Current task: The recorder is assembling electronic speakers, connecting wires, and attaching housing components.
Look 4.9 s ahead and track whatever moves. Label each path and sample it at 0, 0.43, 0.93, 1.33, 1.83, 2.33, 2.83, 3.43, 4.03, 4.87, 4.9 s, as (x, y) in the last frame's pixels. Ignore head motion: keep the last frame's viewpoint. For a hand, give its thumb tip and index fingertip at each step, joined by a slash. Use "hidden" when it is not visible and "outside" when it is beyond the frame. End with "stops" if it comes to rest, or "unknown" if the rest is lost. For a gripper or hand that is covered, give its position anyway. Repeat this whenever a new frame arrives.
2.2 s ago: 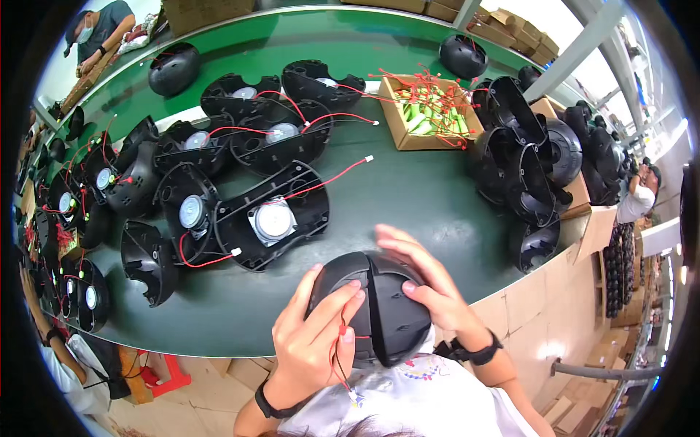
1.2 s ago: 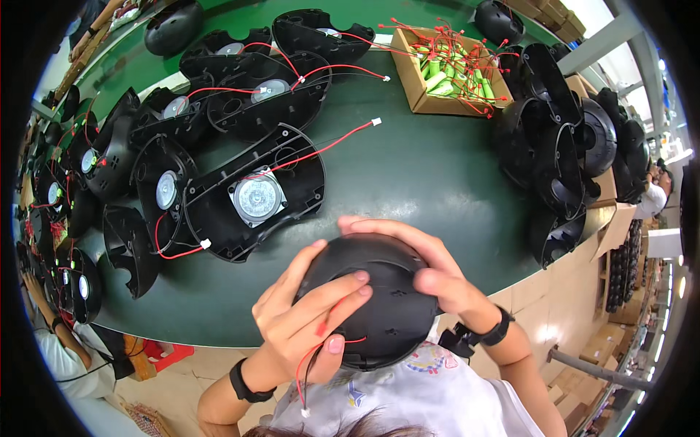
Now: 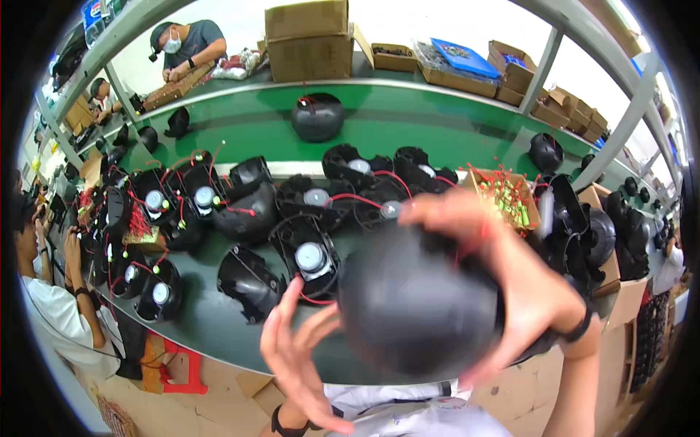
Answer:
round black speaker housing: (421, 300) (427, 107) (445, 120) (471, 125) (471, 125) (471, 125) (471, 125) (471, 125) hidden hidden hidden
black housing half with speaker and wires: (160, 293) (160, 293) (160, 293) (160, 293) (160, 293) (170, 321) (432, 361) (449, 339) (441, 345) stops
left hand: (354, 432)/(263, 308) (296, 358)/(294, 353) (300, 361)/(294, 352) (305, 355)/(301, 350) (179, 313)/(138, 318) (196, 348)/(137, 336) (435, 423)/(448, 418) (439, 393)/(460, 381) (439, 404)/(434, 374) stops
right hand: (455, 386)/(420, 232) (416, 120)/(435, 75) (439, 130)/(468, 87) (414, 167)/(410, 137) outside (460, 409)/(464, 403) (456, 360)/(462, 344) (462, 345)/(471, 323) (465, 314)/(459, 307) (459, 370)/(460, 359) (460, 376)/(461, 364)

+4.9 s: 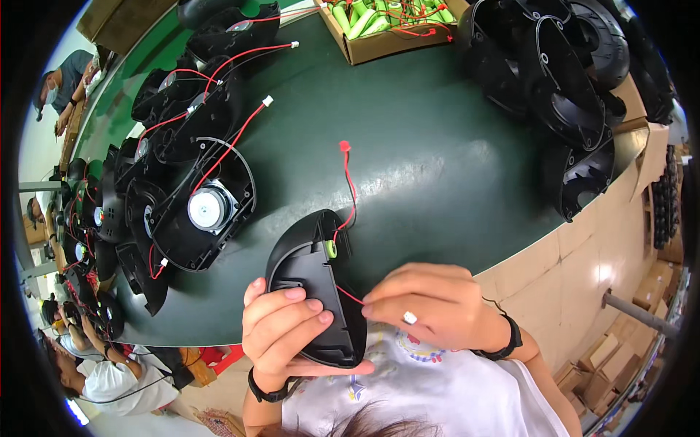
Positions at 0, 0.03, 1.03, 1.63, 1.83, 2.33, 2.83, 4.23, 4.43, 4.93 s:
black housing half with speaker and wires: (315, 286) (316, 287) (314, 272) (316, 283) (326, 279) (326, 278) (326, 282) (327, 287) stops
left hand: (374, 354)/(329, 324) (374, 353)/(332, 325) (380, 360)/(341, 310) (353, 328)/(345, 310) (354, 330)/(351, 316) (342, 337)/(358, 322) (333, 339)/(346, 333) (341, 341)/(357, 324) (334, 339)/(353, 315) (336, 339)/(354, 302)
right hand: (386, 306)/(373, 298) (388, 318)/(375, 307) (344, 362)/(337, 359) (352, 326)/(341, 317) (372, 313)/(364, 304) (375, 321)/(372, 319) (393, 209)/(392, 169) (364, 277)/(331, 235) (365, 271)/(332, 236) (356, 279)/(335, 236)

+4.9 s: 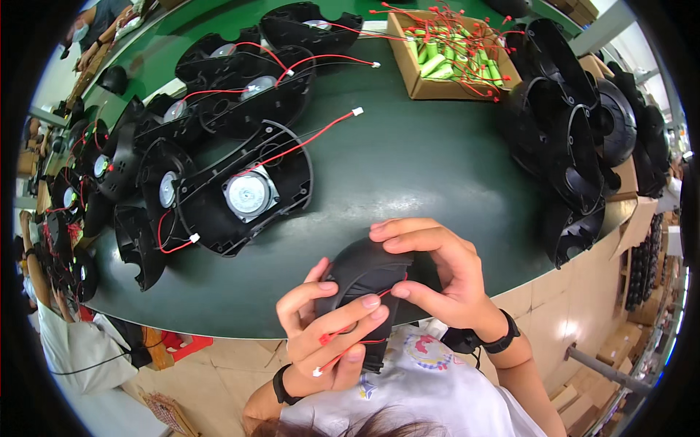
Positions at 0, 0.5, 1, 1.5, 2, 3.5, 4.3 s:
black housing half with speaker and wires: (364, 293) (371, 294) (362, 297) (335, 281) (345, 268) (351, 284) (354, 270)
empty black housing half: (577, 160) (577, 160) (577, 160) (577, 160) (545, 292) (421, 287) (406, 295)
left hand: (364, 342)/(384, 309) (371, 344)/(389, 313) (366, 348)/(379, 319) (316, 331)/(326, 291) (347, 310)/(352, 272) (347, 320)/(365, 290) (405, 346)/(286, 252)
right hand: (388, 288)/(385, 246) (397, 283)/(397, 245) (401, 286)/(394, 248) (517, 260)/(546, 249) (599, 282)/(575, 274) (429, 289)/(397, 208) (434, 284)/(400, 210)

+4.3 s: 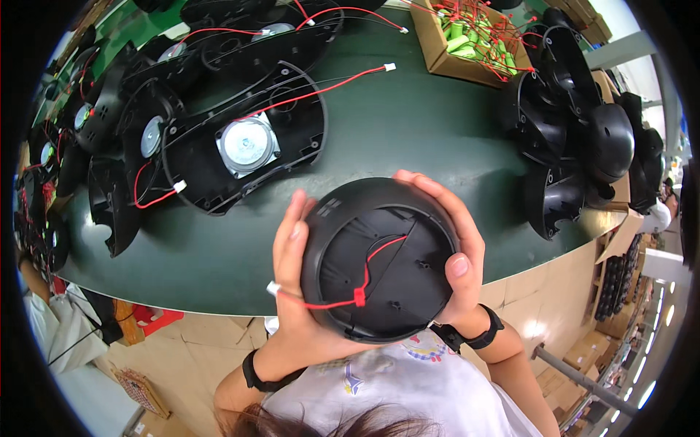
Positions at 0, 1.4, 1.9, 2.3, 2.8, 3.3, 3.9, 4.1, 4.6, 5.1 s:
black housing half with speaker and wires: (350, 246) outside outside outside stops
empty black housing half: (413, 275) outside outside outside outside stops
empty black housing half: hidden outside outside outside outside outside (630, 98) (591, 79) (601, 97) hidden
left hand: (404, 330)/(290, 216) (194, 278)/(194, 274) (191, 286)/(189, 279) (195, 286)/(193, 284) (193, 290)/(191, 287) (180, 282)/(185, 275) (185, 276)/(192, 273) (183, 274)/(187, 273) (199, 273)/(200, 278) (211, 267)/(208, 272)
right hand: (453, 263)/(414, 183) outside outside outside outside outside (644, 128)/(643, 118) (619, 108)/(622, 104) (622, 118)/(622, 93) unknown

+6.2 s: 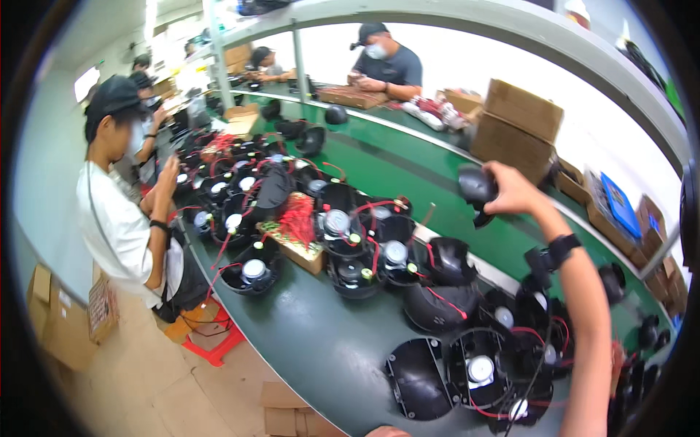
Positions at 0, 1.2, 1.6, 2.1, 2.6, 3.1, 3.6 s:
empty black housing half: (477, 191) (569, 435) stops
empty black housing half: (419, 378) (419, 378) (420, 375) outside hidden (605, 414) hidden
left hand: outside (409, 431)/(342, 362) (418, 415)/(382, 339) outside/(476, 431) outside outside/(466, 433) outside/(452, 420)
right hand: (488, 211)/(485, 171) (566, 432)/(586, 413) outside/(565, 422) outside/(518, 436) unknown

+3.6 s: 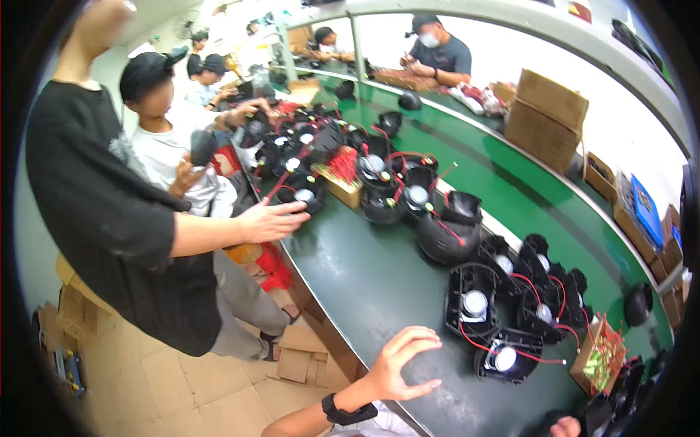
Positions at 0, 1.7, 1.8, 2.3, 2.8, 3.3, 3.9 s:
black housing half with speaker and wires: (301, 194) (373, 272) (372, 274) (404, 401) outside (477, 427) (463, 423)
left hand: (438, 377)/(440, 345) (370, 238)/(352, 247) (368, 242)/(350, 251) (427, 371)/(403, 361) (497, 403)/(487, 405) outside/(491, 435) outside/(491, 432)
right hand: (547, 433)/(557, 424) (503, 431)/(506, 429) (503, 430)/(506, 429) (503, 434)/(509, 427) outside outside outside

